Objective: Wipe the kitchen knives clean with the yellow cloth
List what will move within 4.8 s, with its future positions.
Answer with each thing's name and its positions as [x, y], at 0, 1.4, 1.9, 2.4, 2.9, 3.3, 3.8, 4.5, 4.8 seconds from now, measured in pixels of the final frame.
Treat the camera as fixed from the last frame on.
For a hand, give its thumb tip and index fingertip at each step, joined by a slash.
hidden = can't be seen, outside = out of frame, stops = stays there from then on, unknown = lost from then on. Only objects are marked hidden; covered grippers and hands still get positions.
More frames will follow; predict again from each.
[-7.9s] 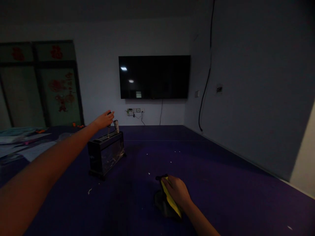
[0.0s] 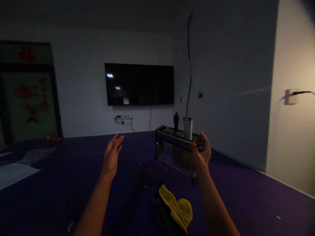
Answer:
black knife holder: [177, 151] [189, 160] [191, 163] stops
yellow and dark grey cloth: [174, 210] [174, 210] [174, 210] [179, 205] [193, 206] [216, 207] stops
black-handled knife: [176, 122] [189, 133] stops
cleaver with patterned handle: [188, 130] [195, 139] stops
left hand: [115, 140]/[118, 135] [114, 141]/[125, 142] [113, 140]/[124, 142] [111, 140]/[123, 141] [121, 143]/[119, 146] [127, 142]/[132, 148] [169, 186]/[160, 188] [167, 181]/[153, 185] [162, 177]/[152, 186]
right hand: [191, 142]/[201, 134] [194, 149]/[213, 145] [156, 166]/[157, 157] [179, 177]/[170, 167] unknown

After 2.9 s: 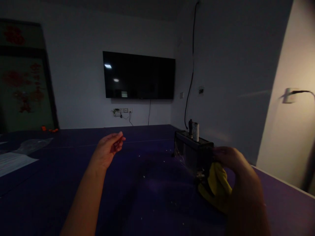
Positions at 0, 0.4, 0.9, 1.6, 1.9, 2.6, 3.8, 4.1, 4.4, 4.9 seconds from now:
yellow and dark grey cloth: [195, 193] [222, 193] stops
left hand: [123, 134]/[121, 137] [130, 133]/[134, 139] [171, 175]/[162, 177] [169, 171]/[155, 174] [165, 167]/[154, 175] [161, 163]/[155, 176] [168, 182]/[167, 171] [170, 188]/[166, 166] [171, 193]/[165, 176] [155, 167]/[155, 160]

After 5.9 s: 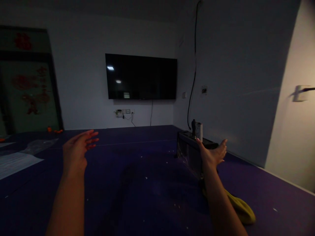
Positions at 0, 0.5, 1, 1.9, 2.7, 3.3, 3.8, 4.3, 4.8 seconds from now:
black knife holder: [193, 155] [192, 155] [192, 155] [151, 152] [128, 153] [108, 156] [105, 157] stops
black-handled knife: [194, 128] [193, 128] [193, 128] [154, 119] [130, 119] [108, 126] [102, 128] [106, 130] [106, 129]
cleaver with patterned handle: [199, 132] [198, 133] [198, 133] [169, 125] [143, 121] [117, 126] [112, 127] [116, 129] [115, 128]
left hand: [92, 135]/[93, 132] [96, 132]/[98, 133] [98, 130]/[101, 133] [132, 140]/[125, 127] [116, 136]/[107, 128] [102, 142]/[85, 140] [98, 144]/[80, 143] [100, 144]/[86, 143] [104, 138]/[85, 133]
right hand: [196, 139]/[226, 140] [193, 141]/[219, 137] [196, 141]/[220, 136] [172, 137]/[183, 120] [178, 130]/[173, 125] [189, 127]/[175, 120] [189, 125]/[174, 117] [179, 166]/[175, 152] unknown

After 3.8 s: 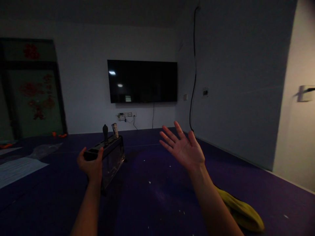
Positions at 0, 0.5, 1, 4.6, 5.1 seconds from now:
yellow and dark grey cloth: [239, 210] [239, 210] hidden hidden [176, 216]
cleaver with patterned handle: [115, 131] [119, 133] [118, 133] [149, 187] [156, 181]
left hand: [102, 149]/[85, 148] [104, 149]/[90, 147] [108, 143]/[90, 139] outside [151, 220]/[154, 212]
right hand: [191, 129]/[176, 122] [182, 170]/[179, 156] unknown

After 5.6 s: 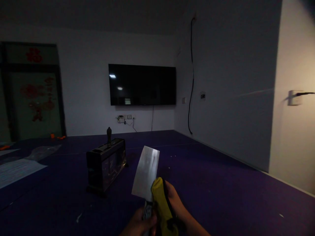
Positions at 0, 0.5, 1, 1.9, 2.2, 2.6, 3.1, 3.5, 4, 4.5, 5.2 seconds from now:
yellow and dark grey cloth: [163, 204] [164, 208] [158, 206] [159, 205] [159, 209] [156, 213] [157, 215] [158, 215] [159, 215] [157, 218] [156, 215]
left hand: [155, 217]/[157, 222] [155, 229]/[156, 217] [156, 233]/[154, 217] [159, 227]/[154, 220] [157, 226]/[154, 219] [156, 223]/[153, 224] [157, 222]/[156, 212] [157, 221]/[153, 210] [156, 223]/[153, 216] [154, 225]/[153, 217] [155, 219]/[152, 206]
right hand: [157, 191]/[155, 181] [164, 199]/[154, 184] [157, 196]/[149, 187] [157, 194]/[152, 182] [156, 196]/[150, 189] [151, 203]/[145, 198] stops

